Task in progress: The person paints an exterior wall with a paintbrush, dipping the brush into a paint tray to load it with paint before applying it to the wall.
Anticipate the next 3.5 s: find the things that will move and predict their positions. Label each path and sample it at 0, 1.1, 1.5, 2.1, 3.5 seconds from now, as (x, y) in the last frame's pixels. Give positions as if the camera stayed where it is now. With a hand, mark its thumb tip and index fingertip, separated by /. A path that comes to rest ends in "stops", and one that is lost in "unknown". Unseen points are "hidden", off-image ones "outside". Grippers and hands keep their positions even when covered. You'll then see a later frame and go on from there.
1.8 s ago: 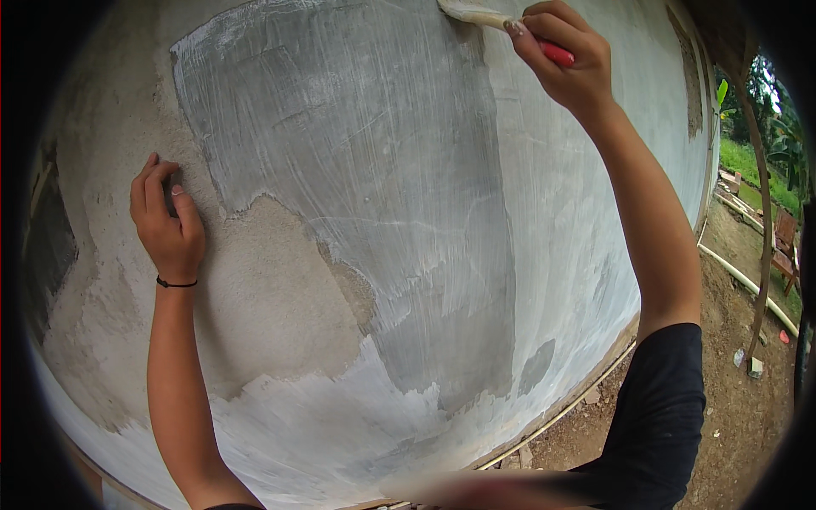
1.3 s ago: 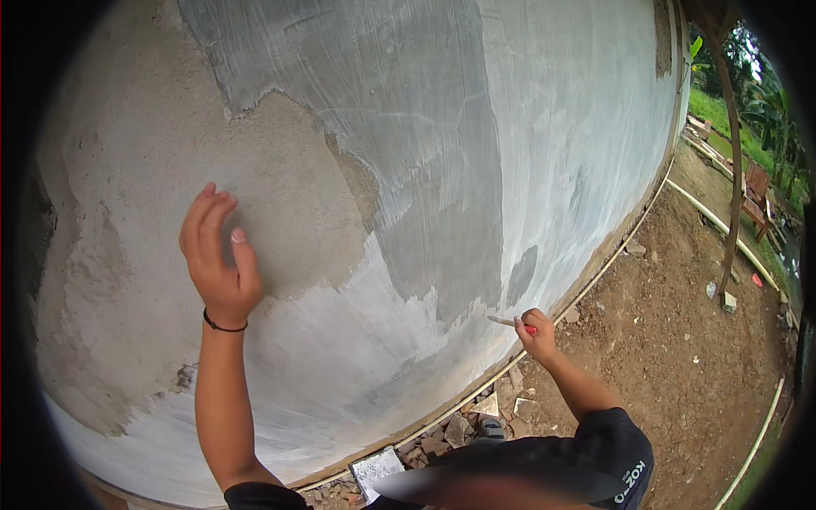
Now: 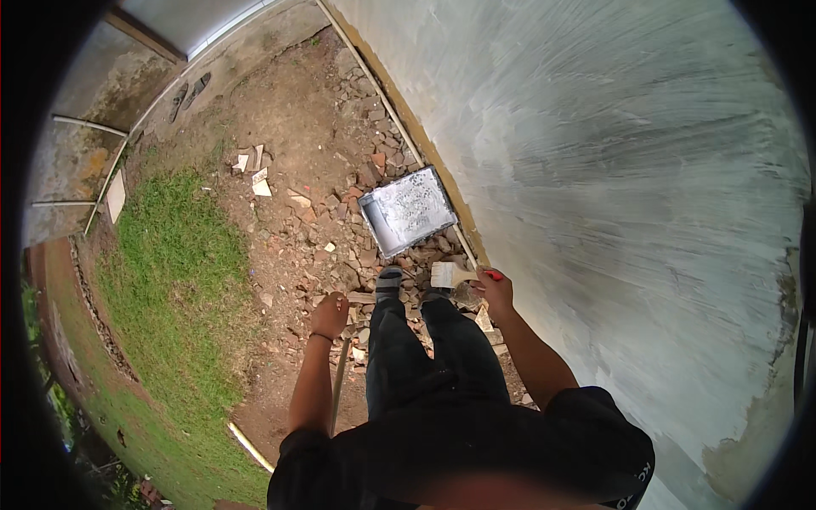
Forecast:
wooden paintbrush with red handle tip: (464, 274) (379, 218) (381, 226) (386, 246) (390, 243)
left hand: (347, 299)/(343, 295) (390, 271)/(389, 266) (382, 271)/(381, 266) (387, 278)/(385, 273) (374, 293)/(372, 289)
right hand: (477, 268)/(476, 268) (387, 232)/(380, 226) (390, 241)/(382, 235) (394, 252)/(389, 250) (400, 247)/(401, 238)

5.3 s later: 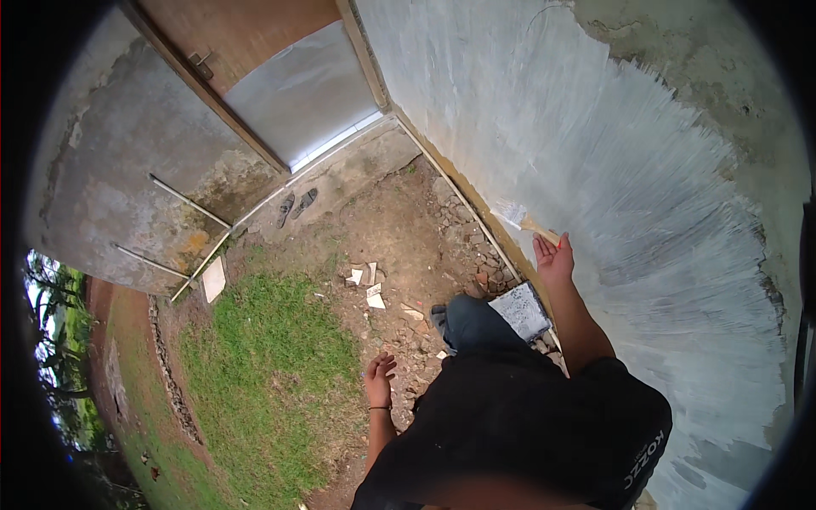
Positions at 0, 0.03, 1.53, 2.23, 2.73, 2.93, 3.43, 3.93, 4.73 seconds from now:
wooden paintbrush with red handle tip: (532, 226) (529, 221) (429, 96) (417, 6) outside outside (420, 3) outside (410, 11)
left hand: (381, 360)/(384, 353) (376, 351)/(379, 344) (382, 91)/(389, 96) (388, 46)/(395, 46) (383, 21)/(391, 19) (383, 19)/(390, 17) (383, 24)/(390, 22) (379, 27)/(385, 26) unknown
right hand: (568, 235)/(549, 232) (564, 229)/(546, 227) (423, 107)/(431, 109) (415, 10)/(424, 6) (395, 6)/outside outside (407, 24)/(405, 14) outside (402, 21)/(404, 16)

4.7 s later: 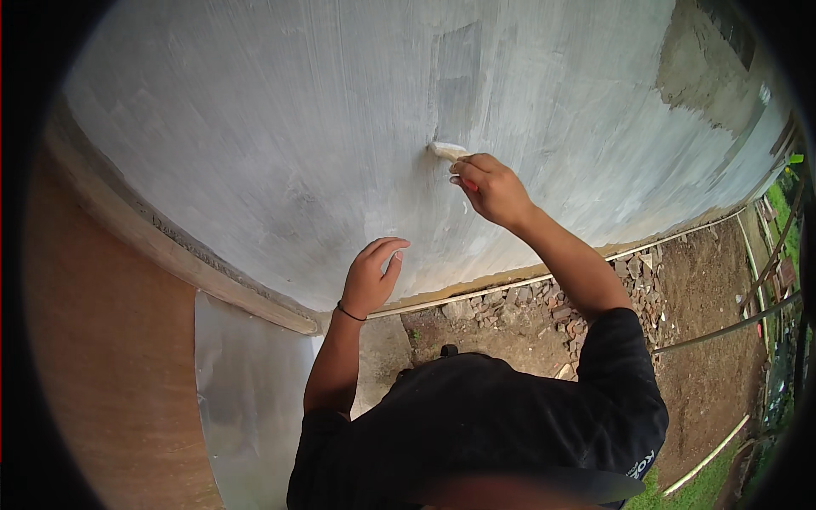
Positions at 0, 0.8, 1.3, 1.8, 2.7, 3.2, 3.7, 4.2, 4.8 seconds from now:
wooden paintbrush with red handle tip: (458, 157) (463, 110) (439, 234) (488, 38) (510, 39) (464, 226) (515, 7) (595, 207) (659, 337)
right hand: (457, 183)/(456, 172) (462, 133)/(461, 121) (439, 259)/(435, 251) (498, 55)/(499, 38) (519, 56)/(516, 41) (463, 248)/(457, 238) (522, 11)/outside (600, 224)/(604, 211) (669, 355)/(663, 351)

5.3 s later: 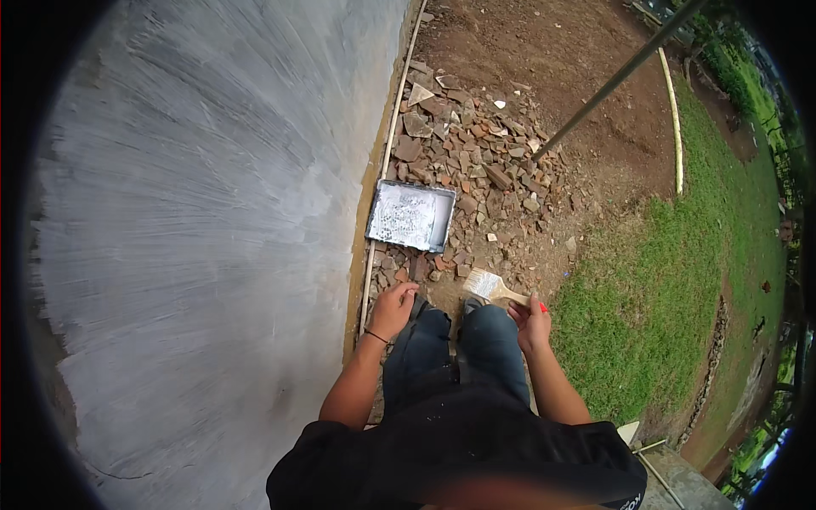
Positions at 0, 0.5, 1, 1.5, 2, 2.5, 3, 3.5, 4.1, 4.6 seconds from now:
wooden paintbrush with red handle tip: (504, 292) (446, 222) (446, 209) (444, 217) (447, 216) (459, 224) (458, 226) (460, 228) (462, 225) (414, 215)
left hand: (414, 291)/(418, 286) (423, 278)/(424, 276) (445, 292)/(445, 288) (442, 285)/(442, 281) (439, 286)/(439, 282) (445, 285)/(446, 283) (434, 283)/(434, 280) (433, 280)/(434, 277) (425, 282)/(425, 279) (395, 295)/(392, 286)
right hand: (535, 292)/(525, 295) (448, 216)/(452, 219) (445, 217)/(444, 212) (445, 221)/(447, 217) (448, 213)/(452, 212) (470, 216)/(469, 222) (472, 222)/(470, 227) (476, 223)/(472, 229) (474, 221)/(472, 226) (438, 209)/(428, 212)

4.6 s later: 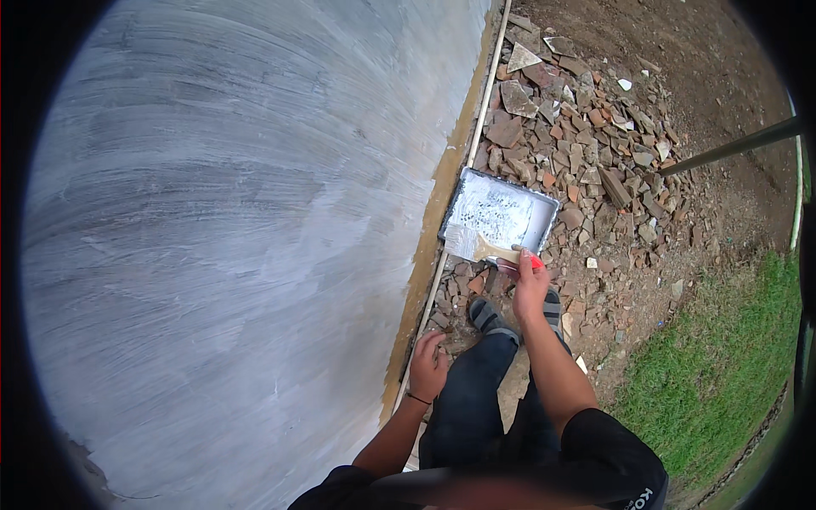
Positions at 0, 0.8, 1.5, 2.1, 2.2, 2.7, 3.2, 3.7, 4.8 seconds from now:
wooden paintbrush with red handle tip: (491, 250) (388, 125) (371, 115) (438, 164) (414, 152) (376, 167) (321, 143) (435, 197) (521, 238)
left hand: (443, 350)/(443, 336) (373, 295)/(377, 278) (329, 255)/(337, 237) (310, 276)/(315, 254) (300, 280)/(305, 258) (292, 307)/(293, 284) (288, 306)/(290, 286) (327, 313)/(330, 295) (483, 261)/(488, 251)
right hand: (525, 250)/(512, 248) (443, 114)/(423, 118) (412, 94)/(398, 101) (469, 153)/(461, 155) (442, 139)/(434, 142) (422, 156)/(411, 158) (369, 120)/(359, 123) (466, 188)/(459, 190) (531, 233)/(529, 235)

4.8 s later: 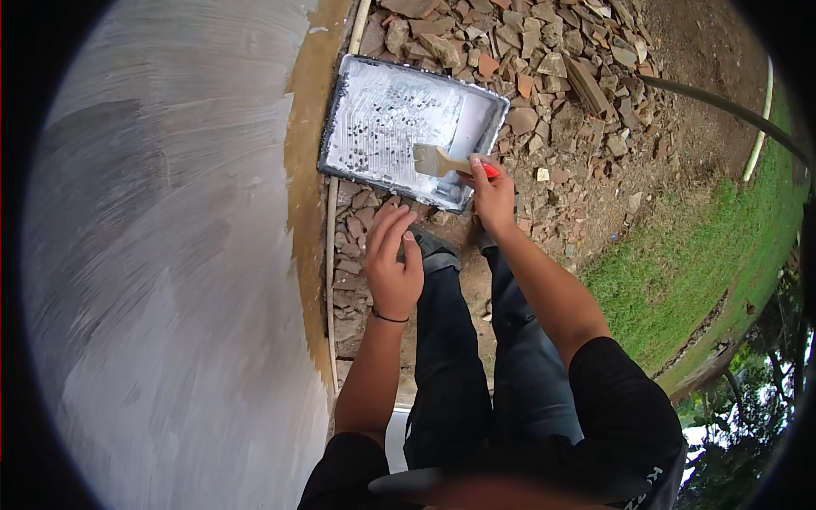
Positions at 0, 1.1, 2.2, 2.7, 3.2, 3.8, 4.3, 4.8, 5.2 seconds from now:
wooden paintbrush with red handle tip: (454, 164) (495, 146) (502, 153) (500, 154) (504, 160) (277, 346) hidden (104, 293) hidden
left hand: (404, 236)/(410, 217) (453, 251)/(455, 232) (453, 249)/(456, 228) (451, 262)/(455, 242) (427, 316)/(424, 295) outside unknown
right hand: (472, 159)/(466, 158) (499, 163)/(503, 152) (513, 159)/(514, 153) (507, 163)/(507, 156) (518, 162)/(513, 154) (350, 369)/(324, 316) unknown

